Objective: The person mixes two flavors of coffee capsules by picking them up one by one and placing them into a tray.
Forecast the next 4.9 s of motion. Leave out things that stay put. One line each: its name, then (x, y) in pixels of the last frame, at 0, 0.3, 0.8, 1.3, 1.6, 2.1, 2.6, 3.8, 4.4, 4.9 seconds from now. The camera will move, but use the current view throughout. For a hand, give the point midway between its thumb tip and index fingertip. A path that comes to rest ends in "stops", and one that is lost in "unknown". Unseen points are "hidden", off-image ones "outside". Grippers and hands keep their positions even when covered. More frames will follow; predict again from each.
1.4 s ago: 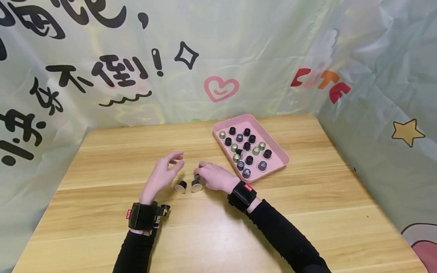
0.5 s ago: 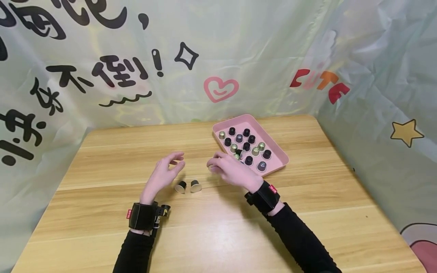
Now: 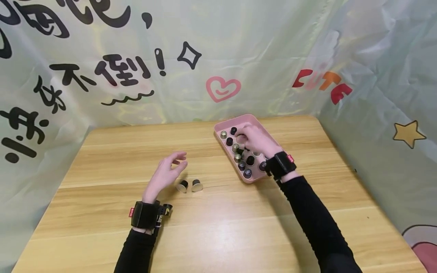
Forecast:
black coffee capsule: (241, 140) (247, 128) (247, 125) (239, 126) stops
black coffee capsule: (197, 186) (197, 186) (197, 186) (197, 186) (197, 186) (197, 186) (197, 186) (198, 184) (199, 179) (207, 175)
left hand: (189, 158) (189, 159) (190, 159) (190, 160) (191, 163) (196, 169) (202, 181) (205, 188) (206, 181) (216, 176)
right hand: (242, 139) (252, 128) (252, 124) (252, 122) (253, 123) (258, 130) (264, 138) (269, 141) stops

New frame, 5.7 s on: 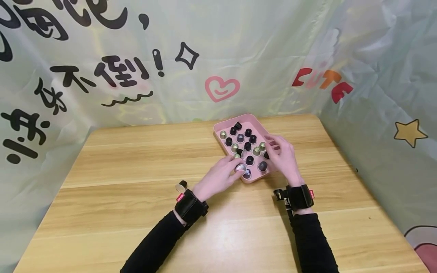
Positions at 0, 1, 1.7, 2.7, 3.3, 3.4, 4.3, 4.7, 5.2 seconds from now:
black coffee capsule: (240, 169) (254, 171) stops
black coffee capsule: (181, 187) (181, 187) (181, 187) (181, 187) (181, 187) (181, 187) (183, 182) (189, 180) (203, 167)
left hand: (249, 170) (263, 170) (257, 168) (213, 176) (196, 186) (195, 188) (191, 191) (198, 185) (211, 169)

